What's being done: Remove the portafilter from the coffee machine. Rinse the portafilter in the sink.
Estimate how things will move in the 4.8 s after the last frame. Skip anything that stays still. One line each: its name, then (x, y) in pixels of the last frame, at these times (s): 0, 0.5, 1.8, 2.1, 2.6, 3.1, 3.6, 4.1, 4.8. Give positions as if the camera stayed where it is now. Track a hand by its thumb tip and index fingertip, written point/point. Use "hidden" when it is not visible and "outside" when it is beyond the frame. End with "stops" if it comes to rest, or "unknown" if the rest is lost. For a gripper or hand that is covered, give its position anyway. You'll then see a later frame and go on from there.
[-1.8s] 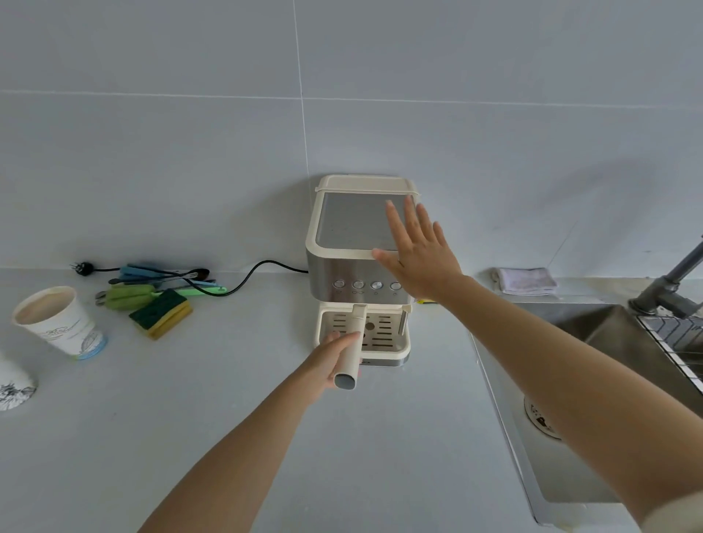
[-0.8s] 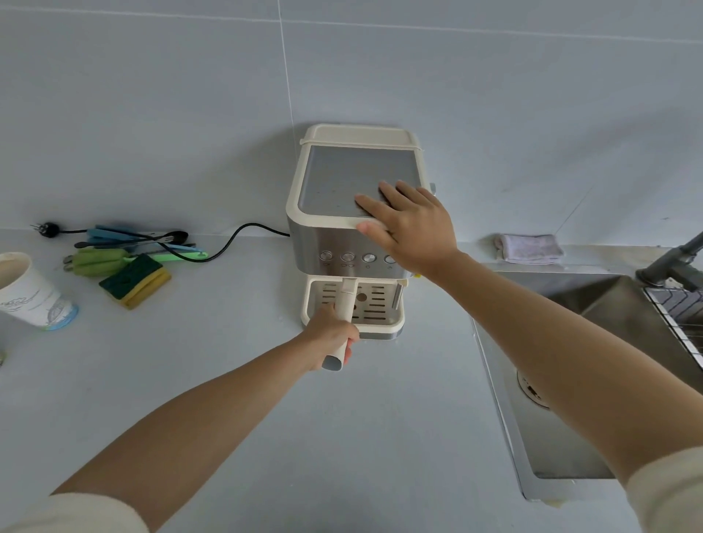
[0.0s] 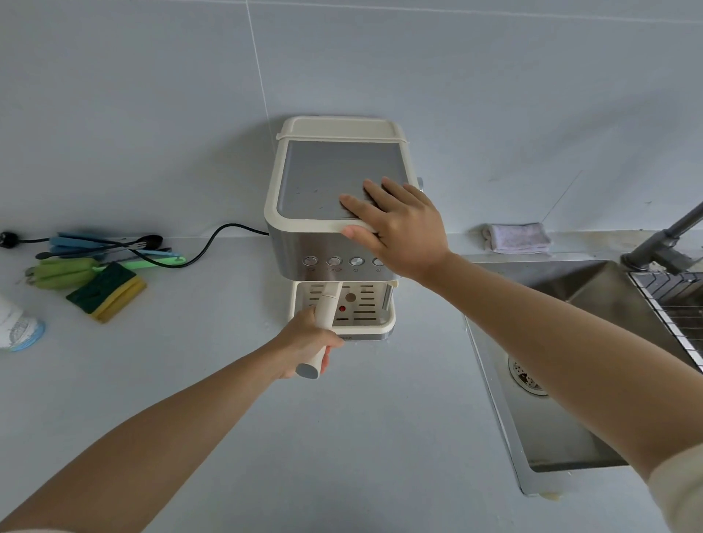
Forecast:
portafilter with cream handle: (326, 306) (290, 294) (331, 390) (386, 390) (476, 360) (571, 321) (631, 298) (627, 290) (617, 297)
left hand: (339, 344)/(338, 326) (287, 328)/(288, 311) (337, 435)/(327, 425) (393, 438)/(383, 426) (477, 400)/(470, 388) (578, 360)/(568, 348) (647, 336)/(642, 327) (641, 323)/(636, 314) (629, 332)/(627, 320)
right hand: (346, 216)/(350, 192) (345, 215)/(350, 193) (367, 225)/(366, 178) (451, 294)/(476, 240) (606, 371)/(655, 343) outside outside outside/(688, 254) outside

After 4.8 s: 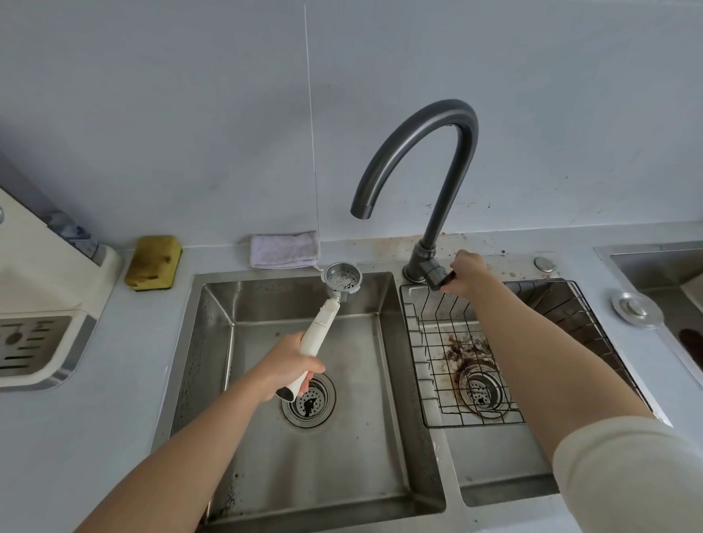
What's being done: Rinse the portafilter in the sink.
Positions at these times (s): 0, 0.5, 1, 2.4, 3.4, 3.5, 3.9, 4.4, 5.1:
portafilter with cream handle: (320, 326) (320, 331) (322, 334) (343, 331) (325, 339) (323, 342) (326, 341) (347, 333) (341, 319)
left hand: (321, 369)/(315, 356) (320, 373)/(315, 359) (323, 376)/(317, 363) (347, 376)/(348, 361) (320, 378)/(321, 361) (321, 380)/(322, 365) (335, 377)/(335, 369) (362, 382)/(358, 363) (335, 360)/(340, 333)
right hand: (455, 260)/(450, 259) (457, 266)/(453, 268) (455, 261)/(450, 264) (342, 321)/(350, 308) (325, 328)/(321, 322) (324, 330)/(320, 326) (326, 322)/(326, 323) (343, 317)/(350, 303) (339, 314)/(342, 290)

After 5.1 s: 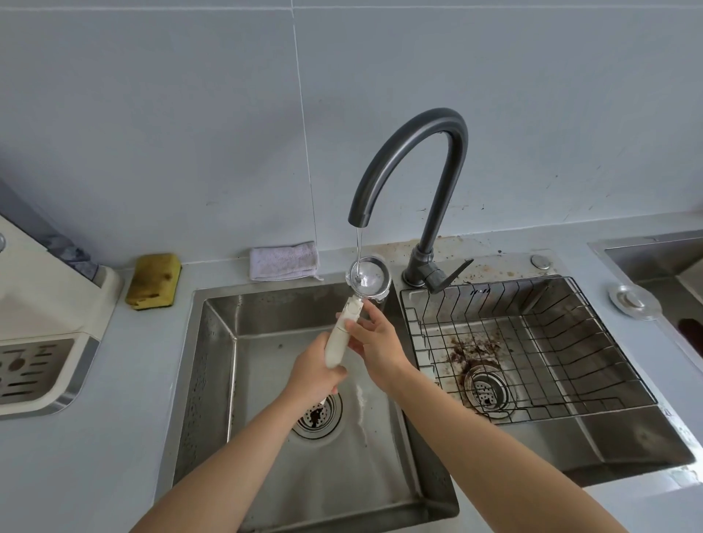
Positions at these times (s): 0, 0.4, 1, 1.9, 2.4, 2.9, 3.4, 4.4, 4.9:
portafilter with cream handle: (344, 327) (330, 324) (324, 327) (351, 344) (341, 338) (341, 337) (343, 342) (360, 327) (357, 299)
left hand: (340, 369)/(344, 341) (319, 363)/(318, 346) (319, 359)/(314, 348) (367, 389)/(362, 372) (349, 378)/(347, 357) (347, 379)/(347, 359) (361, 390)/(365, 366) (375, 372)/(383, 350) (372, 344)/(376, 318)
right hand: (342, 323)/(344, 298) (332, 318)/(333, 301) (328, 315)/(323, 313) (348, 329)/(351, 314) (339, 332)/(336, 307) (341, 329)/(346, 310) (335, 331)/(336, 323) (336, 311)/(361, 298) (342, 281)/(350, 270)

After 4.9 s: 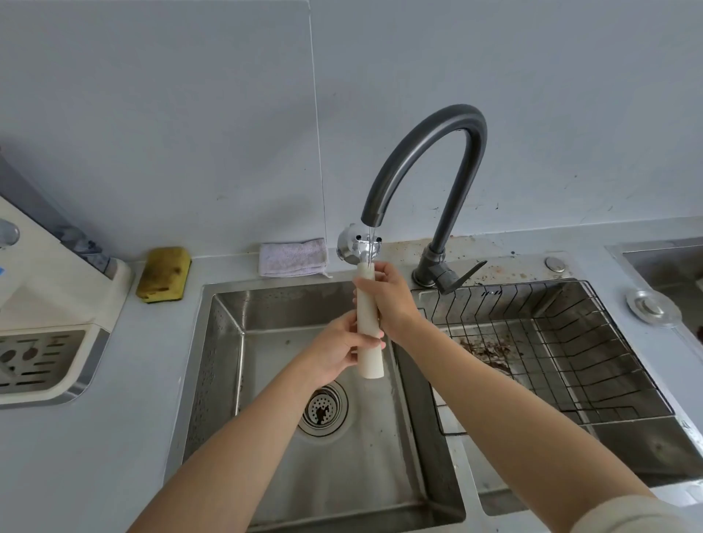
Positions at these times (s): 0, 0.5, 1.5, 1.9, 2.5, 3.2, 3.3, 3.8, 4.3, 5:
portafilter with cream handle: (367, 299) (368, 262) (367, 245) (365, 283) (357, 316) (359, 346) (356, 349) (354, 342) (350, 334) (345, 332)
left hand: (381, 345)/(386, 319) (381, 301)/(387, 280) (373, 279)/(377, 263) (381, 325)/(374, 308) (382, 365)/(371, 339) (380, 380)/(367, 367) (374, 377)/(368, 371) (368, 386)/(353, 372) (359, 376)/(352, 364) (355, 374)/(347, 363)
right hand: (352, 280)/(360, 269) (359, 239)/(367, 230) (368, 229)/(364, 208) (367, 257)/(354, 252) (357, 287)/(346, 287) (358, 325)/(352, 317) (356, 328)/(350, 322) (409, 307)/(420, 300) (435, 261)/(483, 262) (436, 255)/(481, 255)

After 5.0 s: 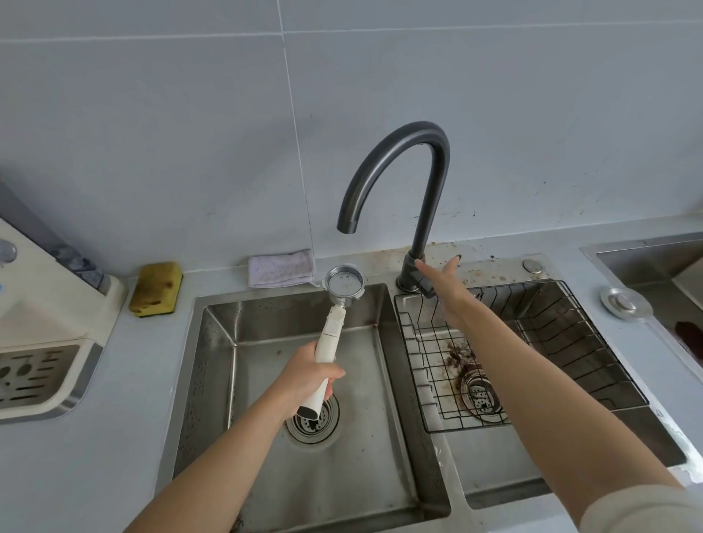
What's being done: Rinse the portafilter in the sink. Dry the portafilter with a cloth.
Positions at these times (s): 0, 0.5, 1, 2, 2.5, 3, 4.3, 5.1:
portafilter with cream handle: (328, 335) (312, 349) (289, 350) (283, 350) (260, 345) (230, 349) (234, 353) (242, 334)
light purple cloth: (280, 268) (280, 268) (280, 268) (280, 268) (280, 268) (280, 268) (282, 271) (298, 288)
left hand: (339, 375)/(331, 365) (326, 385)/(329, 370) (296, 380)/(287, 362) (284, 380)/(270, 381) (267, 373)/(255, 375) (237, 373)/(228, 377) (263, 367)/(249, 375) (248, 349)/(272, 351)
right hand: (412, 259)/(457, 259) (305, 338)/(312, 332) (278, 337)/(283, 331) (279, 330)/(273, 328) (255, 331)/(255, 332) (268, 274)/(254, 253) (278, 277)/(255, 263) (271, 270)/(277, 274)

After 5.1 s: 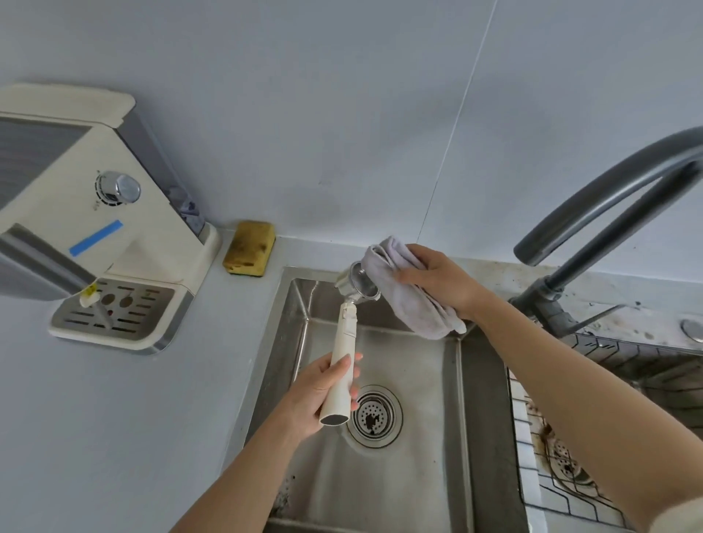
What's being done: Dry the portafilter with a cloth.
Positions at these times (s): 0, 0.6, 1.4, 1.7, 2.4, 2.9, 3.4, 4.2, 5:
portafilter with cream handle: (345, 337) (343, 368) (340, 387) (346, 378) (362, 360) (364, 363) (366, 367) (351, 347) (361, 370)
light purple cloth: (409, 293) (405, 340) (432, 319) (418, 348) (414, 319) (397, 295) (415, 311) (450, 328) (416, 326)
left hand: (359, 366)/(367, 359) (362, 416)/(355, 399) (349, 442)/(344, 423) (366, 434)/(355, 415) (385, 403)/(381, 396) unknown
right hand: (388, 270)/(391, 273) (393, 337)/(388, 329) (416, 329)/(389, 329) (404, 338)/(407, 341) (409, 293)/(413, 307) (413, 312)/(396, 267) (416, 291)/(400, 273) (423, 280)/(411, 294) (383, 304)/(395, 311)

